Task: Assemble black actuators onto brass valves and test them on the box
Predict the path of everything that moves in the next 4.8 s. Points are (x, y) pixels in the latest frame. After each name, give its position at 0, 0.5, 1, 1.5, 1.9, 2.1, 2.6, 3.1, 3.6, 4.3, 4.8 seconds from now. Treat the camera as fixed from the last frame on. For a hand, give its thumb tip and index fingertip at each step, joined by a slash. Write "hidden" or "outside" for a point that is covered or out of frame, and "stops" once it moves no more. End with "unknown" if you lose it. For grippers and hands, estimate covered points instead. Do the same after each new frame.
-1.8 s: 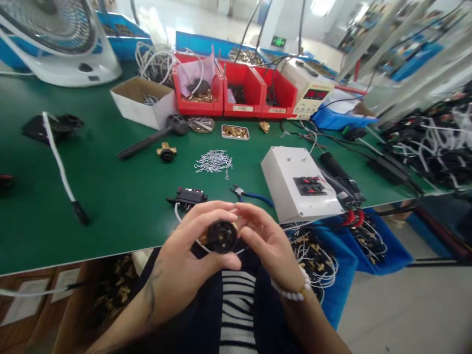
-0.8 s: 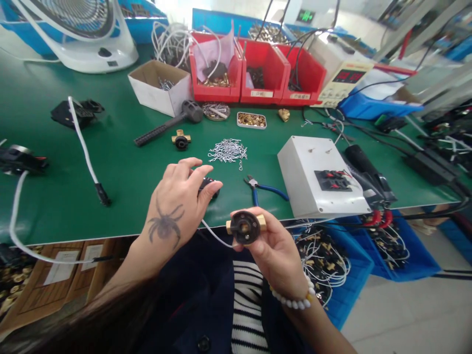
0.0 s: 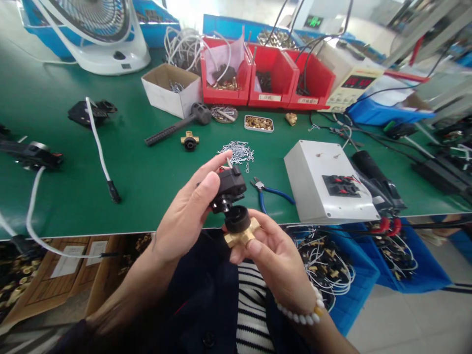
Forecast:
brass valve with black collar: (240, 228) (249, 232) (254, 219) (283, 252) (265, 236) (266, 239) (276, 254) (253, 220) (234, 201) stops
black actuator with white cable: (227, 187) (247, 197) (253, 185) (275, 206) (254, 198) (253, 200) (268, 207) (242, 195) (225, 184) stops
left hand: (215, 173)/(229, 153) (243, 193)/(247, 155) (254, 228)/(242, 170) (282, 258)/(276, 193) (266, 242)/(251, 189) (265, 245)/(245, 189) (274, 257)/(249, 194) (253, 223)/(236, 189) (235, 206)/(219, 180) stops
right hand: (247, 242)/(240, 213) (246, 236)/(245, 212) (266, 215)/(253, 204) (324, 186)/(276, 181) (308, 173)/(278, 168) (318, 141)/(321, 136) unknown

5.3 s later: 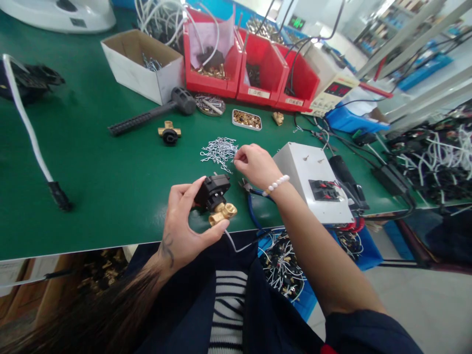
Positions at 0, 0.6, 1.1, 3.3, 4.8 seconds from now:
blue-handled cutting pliers: (251, 195) (251, 195) (251, 195) (364, 166) (339, 184)
small silver retaining clip: (234, 173) (231, 194) (221, 201) stops
left hand: (222, 218)/(206, 176) (226, 222)/(211, 180) (227, 224)/(212, 181) (224, 224)/(215, 181) (224, 226)/(220, 181)
right hand: (237, 162)/(233, 163) (236, 190)/(231, 184) (229, 194)/(227, 201) (297, 176)/(298, 167) (288, 186)/(291, 177)

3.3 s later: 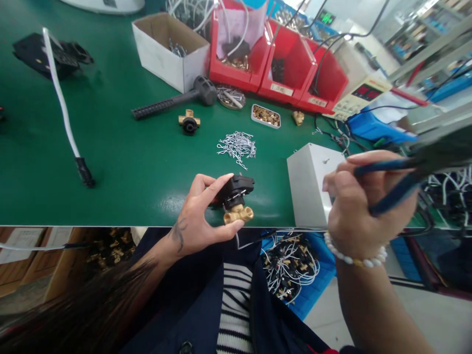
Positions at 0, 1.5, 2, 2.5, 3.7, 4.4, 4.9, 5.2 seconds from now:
blue-handled cutting pliers: (409, 172) (376, 189) (281, 201) (459, 192) (277, 204) (270, 212) (292, 213) (311, 215)
left hand: (237, 218)/(233, 175) (238, 220)/(237, 176) (239, 222)/(236, 177) (238, 223)/(238, 176) (238, 225)/(240, 179) (239, 225)/(241, 179) (246, 238)/(245, 175) (249, 235)/(245, 177)
right hand: (322, 178)/(325, 168) (312, 187)/(317, 178) (274, 207)/(268, 191) (351, 180)/(361, 161) (296, 190)/(295, 177) (293, 201)/(282, 197) unknown

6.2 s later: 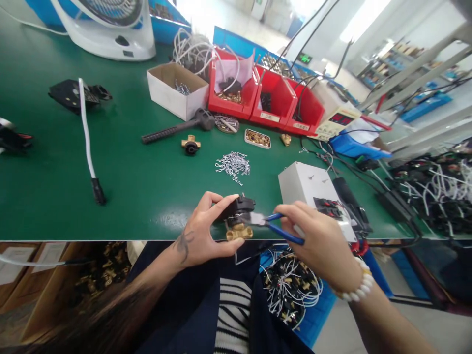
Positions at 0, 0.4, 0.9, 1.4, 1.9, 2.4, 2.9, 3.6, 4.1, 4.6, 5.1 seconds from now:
blue-handled cutting pliers: (271, 223) (289, 215) (251, 230) (268, 219) (370, 210) (261, 219) (337, 212) (364, 208) (275, 218) (284, 213) (307, 221)
left hand: (238, 236)/(238, 195) (242, 237)/(239, 199) (244, 233)/(232, 216) (241, 233)/(232, 217) (242, 233)/(231, 218) (241, 233)/(231, 219) (241, 234)/(230, 219) (243, 233)/(231, 219) (244, 233)/(235, 203) (244, 232)/(239, 193) (244, 232)/(240, 193)
right hand: (288, 218)/(277, 216) (273, 218)/(265, 210) (242, 239)/(232, 216) (285, 214)/(275, 211) (301, 207)/(296, 201) (287, 214)/(274, 210) (298, 207)/(291, 202) (307, 205)/(304, 199) (296, 211)/(287, 208) (291, 210)/(282, 207) (296, 209)/(288, 207)

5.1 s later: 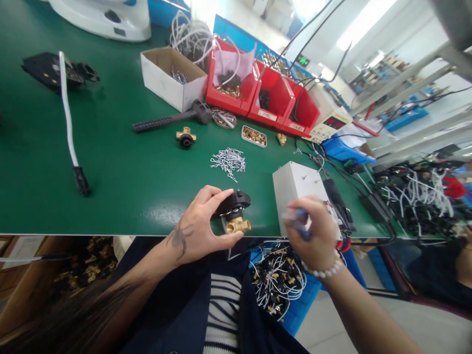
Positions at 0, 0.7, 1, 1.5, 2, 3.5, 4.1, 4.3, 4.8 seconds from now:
brass valve with black collar: (238, 225) (238, 226) (238, 226) (237, 227) (238, 226) (236, 225) (238, 227) (238, 225) (251, 238)
black actuator with white cable: (234, 202) (234, 202) (234, 202) (233, 203) (235, 202) (233, 202) (234, 202) (234, 202) (248, 209)
blue-handled cutting pliers: (299, 220) (260, 215) (322, 223) (256, 214) (340, 209) (253, 216) (251, 218) (284, 204) (284, 200)
small silver retaining clip: (235, 212) (235, 213) (235, 213) (235, 213) (235, 213) hidden hidden (235, 213) (250, 222)
left hand: (238, 230)/(234, 191) (238, 231)/(236, 192) (238, 231)/(236, 192) (239, 230)/(237, 192) (238, 230)/(235, 192) (237, 230)/(233, 191) (238, 231)/(237, 193) (239, 232)/(233, 197) (245, 229)/(244, 221)
right hand: (290, 208)/(282, 205) (285, 211)/(275, 208) (292, 209)/(285, 205) (278, 212)/(267, 209) (291, 205)/(287, 198) (277, 213)/(265, 209) (277, 213)/(266, 209) (260, 212)/(258, 197) (254, 221)/(255, 196)

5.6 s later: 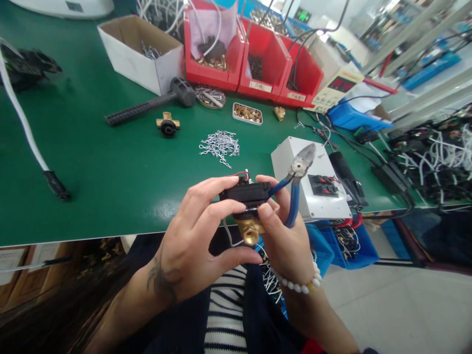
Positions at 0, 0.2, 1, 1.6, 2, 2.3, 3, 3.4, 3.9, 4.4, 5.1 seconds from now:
brass valve with black collar: (250, 230) (245, 230) (228, 210) (227, 212) (229, 213) (230, 215) (241, 234) (252, 235) (250, 223) (256, 241) hidden
black actuator with white cable: (246, 194) (240, 197) (222, 186) (220, 188) (220, 189) (221, 191) (235, 196) (247, 195) (244, 188) (251, 198) (253, 215)
blue-handled cutting pliers: (294, 180) (283, 177) (293, 195) (249, 202) (261, 198) (254, 202) hidden hidden (267, 198) stops
small silver retaining clip: (249, 209) (241, 206) (224, 197) (224, 199) (223, 200) hidden hidden hidden (242, 205) (250, 220) hidden
left hand: (263, 251)/(246, 211) (251, 231)/(242, 215) (230, 217)/(214, 198) (230, 219)/(212, 202) (230, 219)/(212, 203) (230, 220)/(213, 204) (246, 234)/(238, 220) (258, 244)/(259, 217) (237, 175)/(244, 180) (237, 185)/(248, 180) (282, 249)/(247, 190)
right hand: (258, 204)/(256, 179) (246, 203)/(250, 182) (273, 196)/(269, 187) (269, 204)/(258, 196) (267, 198)/(254, 194) (258, 204)/(248, 197) (243, 207)/(242, 165) (256, 207)/(255, 164) (313, 141)/(317, 132) (307, 137)/(307, 152) (305, 146)/(305, 149)

